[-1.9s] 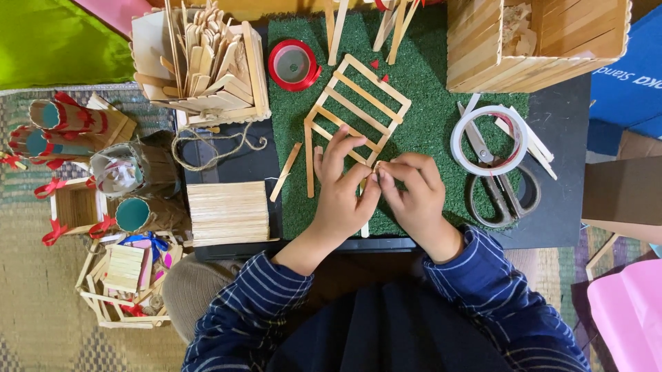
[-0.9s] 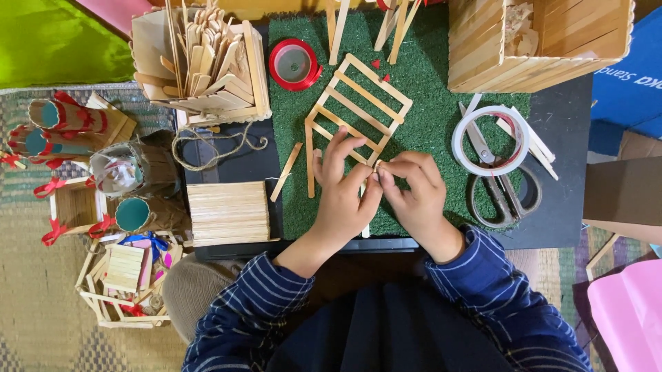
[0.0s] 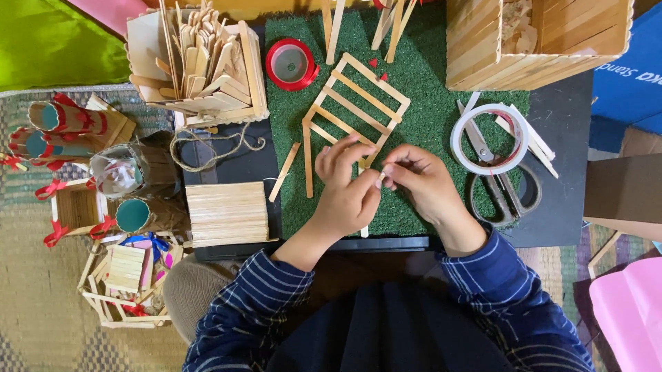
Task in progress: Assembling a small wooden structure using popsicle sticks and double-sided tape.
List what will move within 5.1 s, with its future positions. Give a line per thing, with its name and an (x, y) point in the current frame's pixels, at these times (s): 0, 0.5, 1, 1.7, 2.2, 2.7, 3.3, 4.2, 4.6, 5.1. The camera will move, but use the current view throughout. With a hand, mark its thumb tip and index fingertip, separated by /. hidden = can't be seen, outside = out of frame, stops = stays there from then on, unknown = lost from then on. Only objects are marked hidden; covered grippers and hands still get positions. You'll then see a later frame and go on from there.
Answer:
tan popsicle stick: (379, 181) (373, 176) (373, 175) (374, 179) (371, 181) (373, 182) (369, 193) (364, 198) stops
left hand: (373, 180)/(375, 186) (367, 175)/(366, 183) (367, 173)/(364, 181) (369, 178)/(365, 185) (366, 178)/(362, 187) (371, 182)/(365, 187) (374, 193)/(366, 194) (373, 191)/(359, 196) stops
right hand: (384, 167)/(387, 166) (381, 161)/(379, 162) (381, 163)/(375, 157) (383, 165)/(387, 156) (374, 171)/(380, 165) (379, 173)/(381, 164) (378, 177)/(375, 178) (376, 177)/(373, 178) (372, 180)/(375, 177) (373, 177)/(378, 173)

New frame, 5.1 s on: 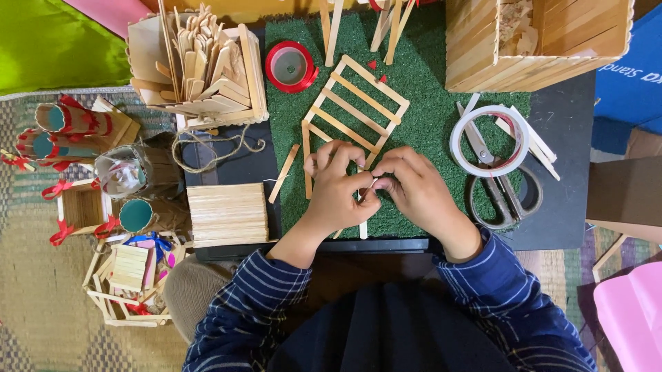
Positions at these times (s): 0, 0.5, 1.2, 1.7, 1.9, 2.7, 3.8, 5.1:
tan popsicle stick: (363, 198) (376, 188) (380, 185) (381, 185) (380, 188) (377, 197) (371, 204) (372, 200)
left hand: (367, 188)/(356, 195) (375, 189)/(365, 192) (376, 186)/(375, 190) (381, 189)/(372, 192) (380, 193)/(367, 198) (373, 199)/(353, 207) (356, 204)/(346, 212) (356, 192)/(355, 205)
right hand: (373, 178)/(377, 173) (382, 176)/(384, 180) (390, 175)/(386, 173) (386, 182)/(389, 170) (380, 183)/(383, 179) (387, 190)/(380, 194) (385, 199)/(378, 201) (386, 196)/(378, 199)

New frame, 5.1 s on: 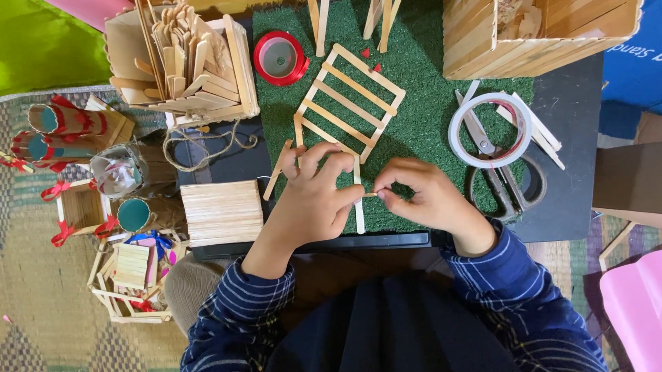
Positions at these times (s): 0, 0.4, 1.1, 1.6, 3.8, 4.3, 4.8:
tan popsicle stick: (368, 195) (369, 196) (369, 191) (369, 192) (340, 157) (342, 165) (361, 132)
left hand: (351, 187)/(351, 201) (345, 190)/(348, 204) (325, 180)/(347, 193) (329, 181)/(347, 196) (338, 158)/(340, 158) (341, 154)/(330, 166) (335, 153)/(333, 131)
right hand: (382, 191)/(375, 195) (382, 193)/(376, 196) (384, 188)/(377, 192) (380, 188)/(381, 191) outside/(582, 1) (353, 171)/(354, 157) (355, 159)/(363, 141)

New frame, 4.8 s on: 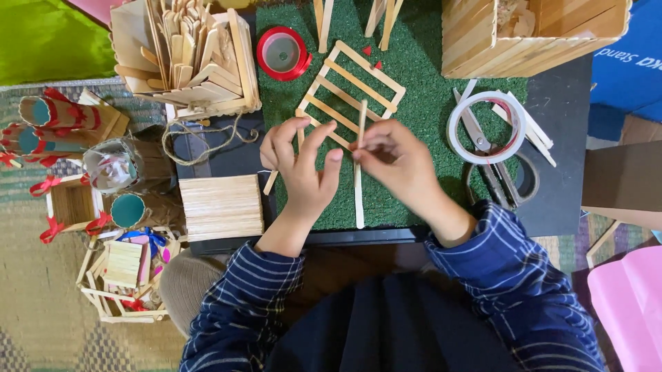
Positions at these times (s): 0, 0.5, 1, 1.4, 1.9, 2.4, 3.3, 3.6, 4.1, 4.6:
tan popsicle stick: (361, 129) (407, 126) stops
left hand: (337, 148)/(334, 127) (360, 145)/(367, 128) (360, 146)/(367, 125) (351, 141)/(359, 121) stops
right hand: (355, 155)/(364, 137) (400, 136)/(406, 108) (407, 133)/(408, 119) (407, 133)/(408, 118) (406, 134)/(406, 118) (406, 133)/(406, 120) (405, 131)/(410, 123) (406, 131)/(408, 108) (401, 134)/(413, 110) (403, 131)/(409, 116)

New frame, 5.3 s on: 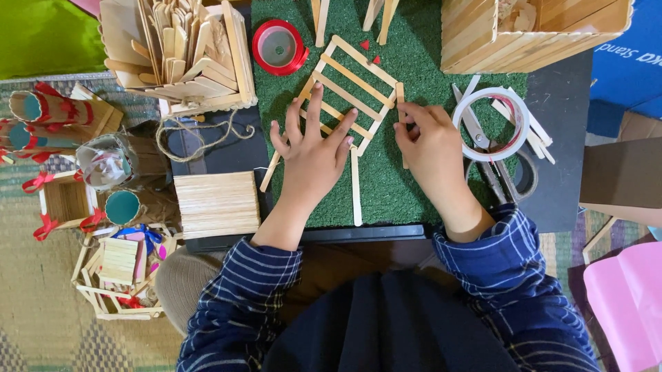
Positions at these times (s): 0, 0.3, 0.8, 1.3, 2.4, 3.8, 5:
pale popsicle stick: (356, 186) (356, 186) (356, 186) (356, 186) (396, 130) (351, 159) (347, 187)
left hand: (348, 135)/(355, 116) (348, 135)/(355, 118) (347, 135)/(354, 117) (330, 131)/(337, 103) (349, 147)/(348, 151) (352, 163)/(348, 168) (358, 165)/(347, 174)
right hand: (401, 125)/(403, 107) (416, 108)/(408, 86) (408, 109)/(402, 82) (356, 164)/(371, 155) (411, 121)/(418, 108) (361, 157)/(359, 152) (366, 158)/(367, 160)

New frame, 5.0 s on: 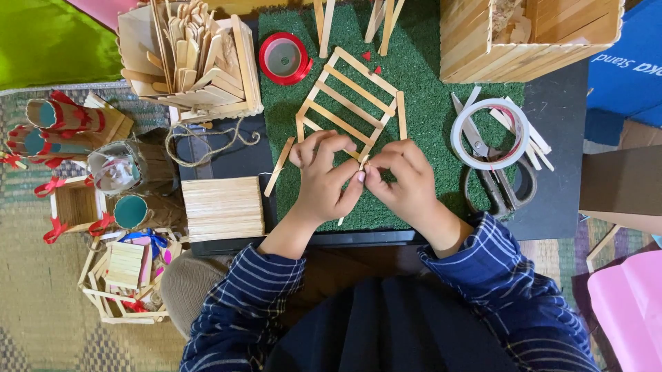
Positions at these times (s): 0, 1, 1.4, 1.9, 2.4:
pale popsicle stick: (351, 191) (351, 194) (346, 192) (343, 185) (332, 174)
scrap of tape backing paper: hidden (365, 165) (374, 179) (612, 40) hidden
left hand: (361, 169)/(351, 178) (361, 170)/(346, 183) (355, 168)/(344, 178) (344, 160)/(347, 179) (328, 151)/(348, 167)
right hand: (369, 163)/(370, 165) (369, 170)/(367, 172) (379, 173)/(378, 176) (623, 44)/(604, 47) outside

